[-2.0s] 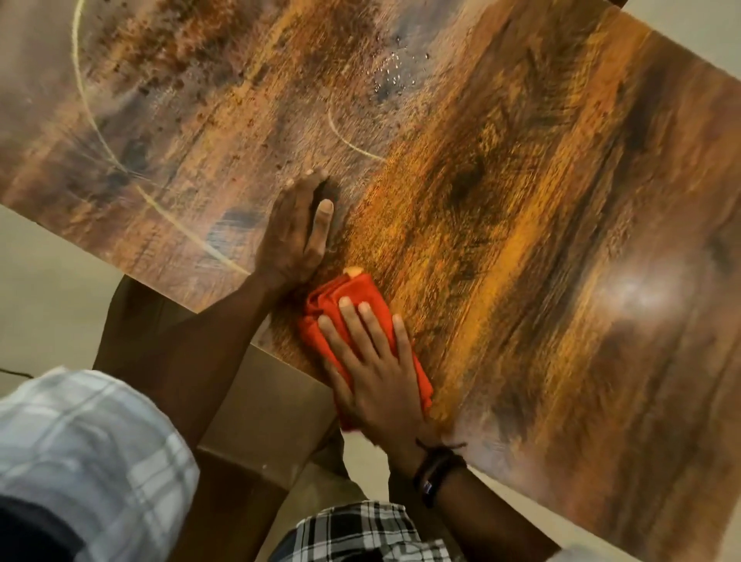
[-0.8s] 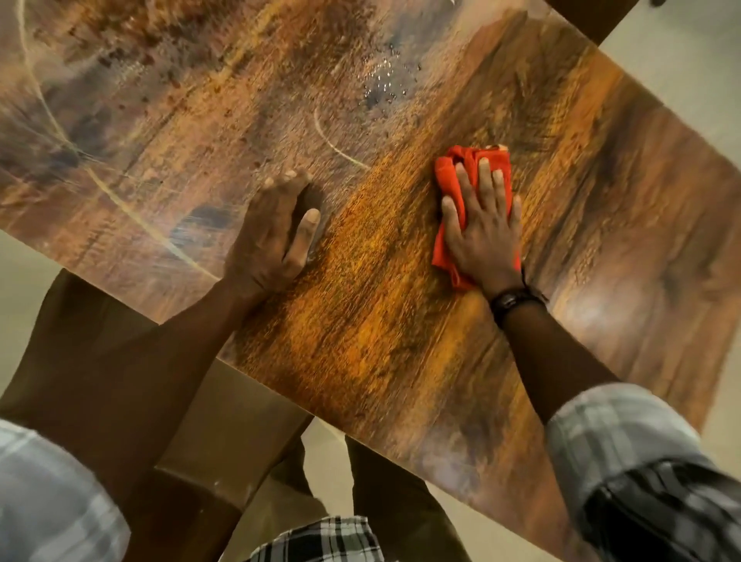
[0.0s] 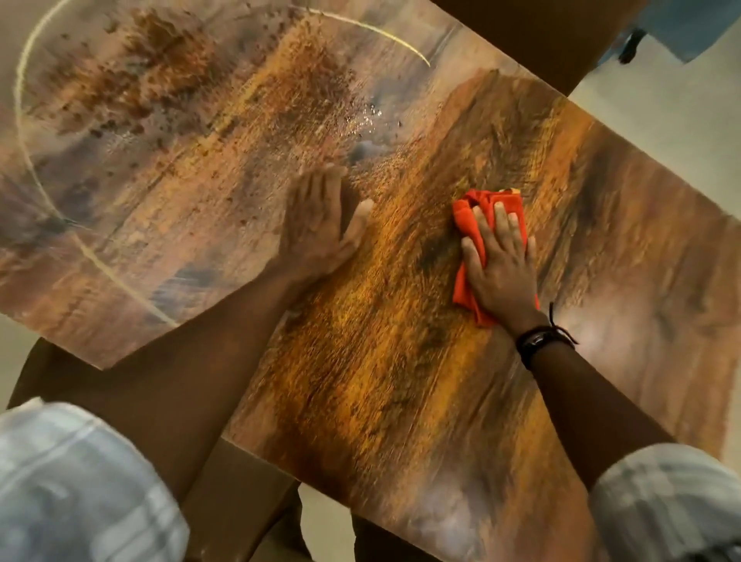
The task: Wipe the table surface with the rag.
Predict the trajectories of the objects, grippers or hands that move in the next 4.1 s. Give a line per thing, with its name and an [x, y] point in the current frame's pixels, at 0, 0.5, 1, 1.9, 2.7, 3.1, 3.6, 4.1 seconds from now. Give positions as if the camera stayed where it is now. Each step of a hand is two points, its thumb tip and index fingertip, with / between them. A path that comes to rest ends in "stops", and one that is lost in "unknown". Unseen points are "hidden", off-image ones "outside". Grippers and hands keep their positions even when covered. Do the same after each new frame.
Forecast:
red-orange rag: [492, 253] [448, 127] [527, 165] [522, 153] [428, 274] [433, 204] [409, 174] [308, 345]
left hand: [369, 202]/[341, 176] [385, 201]/[362, 160] [381, 200]/[365, 164] [382, 197]/[367, 163] [377, 192]/[357, 149] [380, 194]/[360, 157] [376, 227]/[357, 187] [214, 305]/[190, 260]
right hand: [469, 244]/[480, 209] [419, 110]/[431, 85] [512, 150]/[525, 127] [504, 137]/[518, 113] [397, 277]/[399, 237] [404, 197]/[415, 161] [377, 166]/[395, 132] [271, 349]/[283, 300]

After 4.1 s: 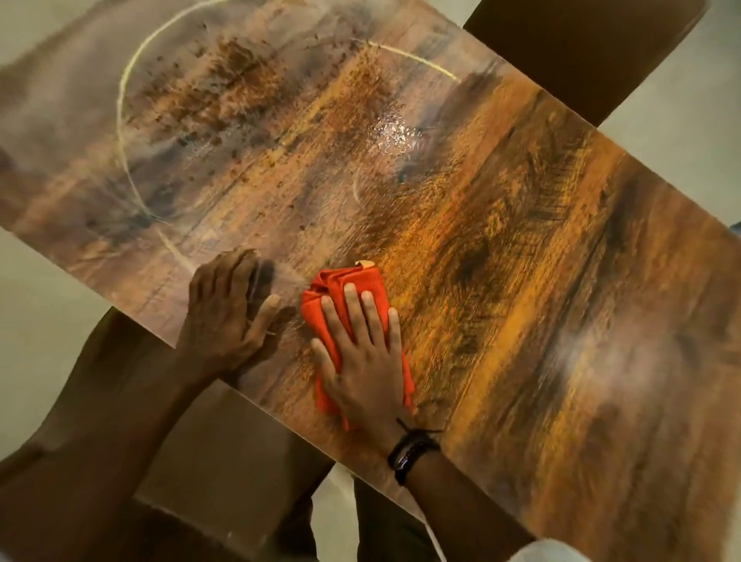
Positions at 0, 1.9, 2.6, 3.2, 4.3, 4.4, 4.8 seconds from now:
red-orange rag: [354, 342] [355, 354] [380, 166] [482, 163] [519, 109] [500, 86] [459, 128]
left hand: [276, 299]/[255, 257] [312, 237]/[301, 222] [364, 240]/[335, 197] [419, 184]/[389, 142] [416, 176]/[383, 136] stops
right hand: [321, 343]/[334, 299] [327, 359]/[328, 315] [350, 163]/[355, 129] [462, 151]/[471, 124] [502, 92]/[515, 73] [481, 68]/[494, 50] [438, 118]/[444, 90]

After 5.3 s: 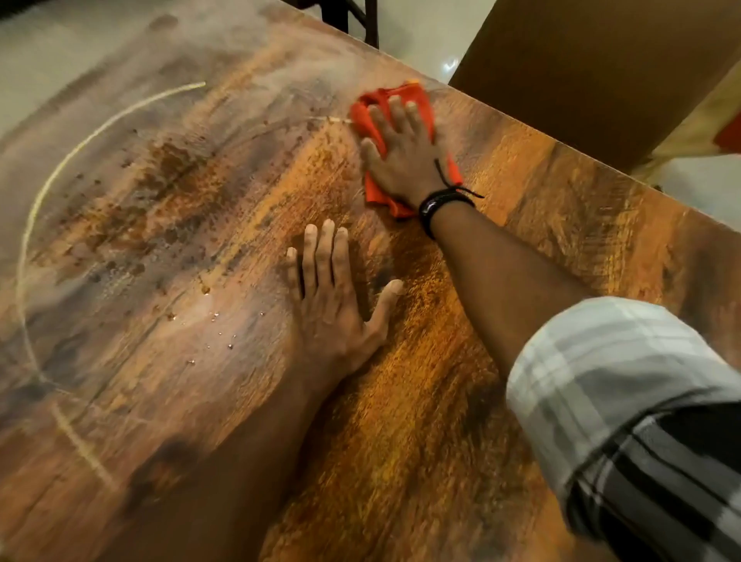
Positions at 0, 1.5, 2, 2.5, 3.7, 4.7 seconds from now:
red-orange rag: [403, 148] [136, 531] [154, 517] [171, 505] [209, 274] [361, 208]
right hand: [369, 140]/[377, 106] [70, 552]/[60, 483] unknown

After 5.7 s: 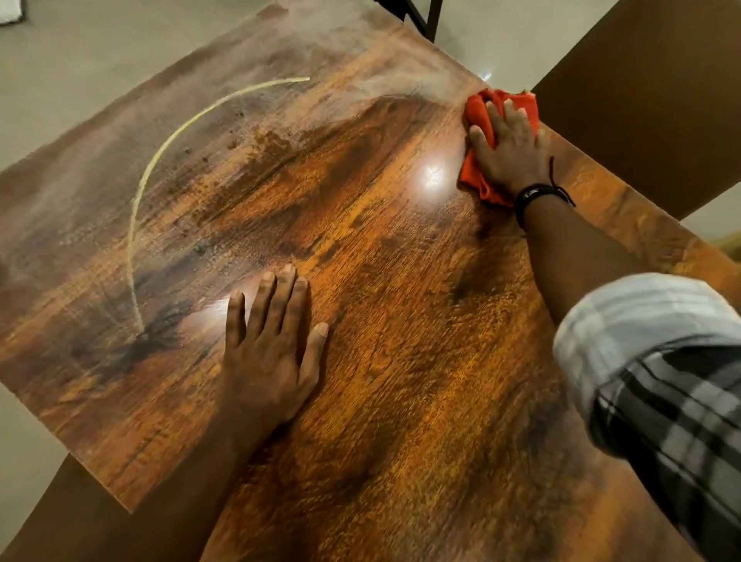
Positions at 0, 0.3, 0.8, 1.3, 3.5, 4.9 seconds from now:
red-orange rag: [501, 145] [404, 140] [213, 319] [230, 282] [67, 269] [204, 162]
left hand: [321, 329]/[299, 278] [321, 325]/[302, 276] [67, 408]/[40, 390] outside/[12, 381] [33, 410]/[17, 398] outside
right hand: [476, 127]/[494, 102] [371, 134]/[381, 100] [165, 342]/[163, 294] [187, 290]/[182, 244] [21, 288]/outside [156, 163]/[161, 122]

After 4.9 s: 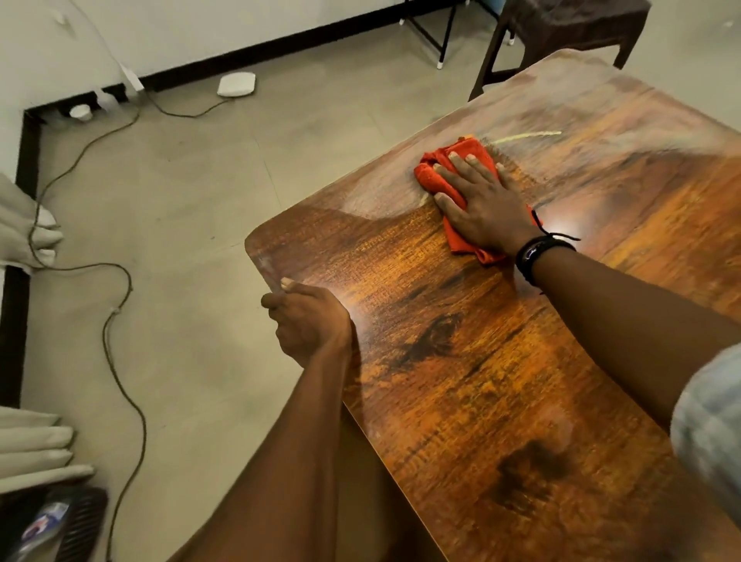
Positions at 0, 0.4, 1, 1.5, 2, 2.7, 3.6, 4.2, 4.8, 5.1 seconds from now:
red-orange rag: [474, 197] [376, 218] [496, 167] [397, 203] [506, 198] [490, 132] [408, 167] [519, 132] [641, 184] [686, 153]
left hand: [283, 282]/[277, 300] [286, 285]/[272, 299] [365, 263]/[342, 237] [363, 262]/[341, 241] [374, 259]/[359, 257] [456, 228]/[429, 194] [448, 228]/[433, 202] [449, 229]/[438, 205] [481, 197]/[455, 194] [534, 185]/[503, 154]
right hand: [441, 194]/[441, 163] [340, 222]/[336, 188] [468, 161]/[481, 137] [371, 208]/[361, 176] [482, 198]/[478, 167] [466, 129]/[467, 105] [383, 172]/[364, 156] [495, 132]/[483, 106] [618, 172]/[605, 146] [664, 135]/[667, 115]

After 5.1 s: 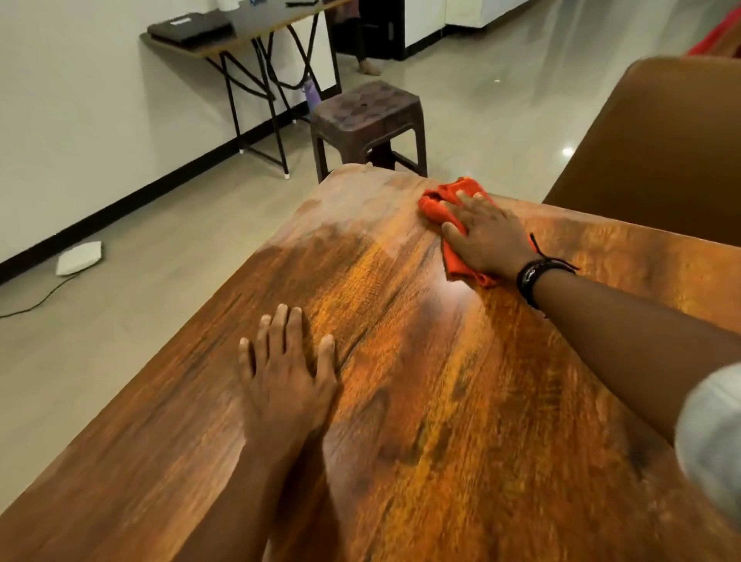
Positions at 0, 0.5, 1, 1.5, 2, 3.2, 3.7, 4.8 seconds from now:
red-orange rag: [471, 229] [505, 254] [581, 238] [410, 275] [386, 223] [385, 181] [399, 217] outside
left hand: [325, 339]/[293, 303] [324, 338]/[292, 301] [325, 337]/[293, 301] [325, 338]/[294, 304] [321, 333]/[290, 298] [319, 331]/[290, 298] [321, 332]/[288, 300] outside
right hand: [443, 223]/[441, 200] [474, 247]/[475, 218] [546, 225]/[556, 200] [377, 281]/[368, 248] [358, 222]/[355, 199] [352, 175]/[359, 158] [376, 219]/[377, 194] outside

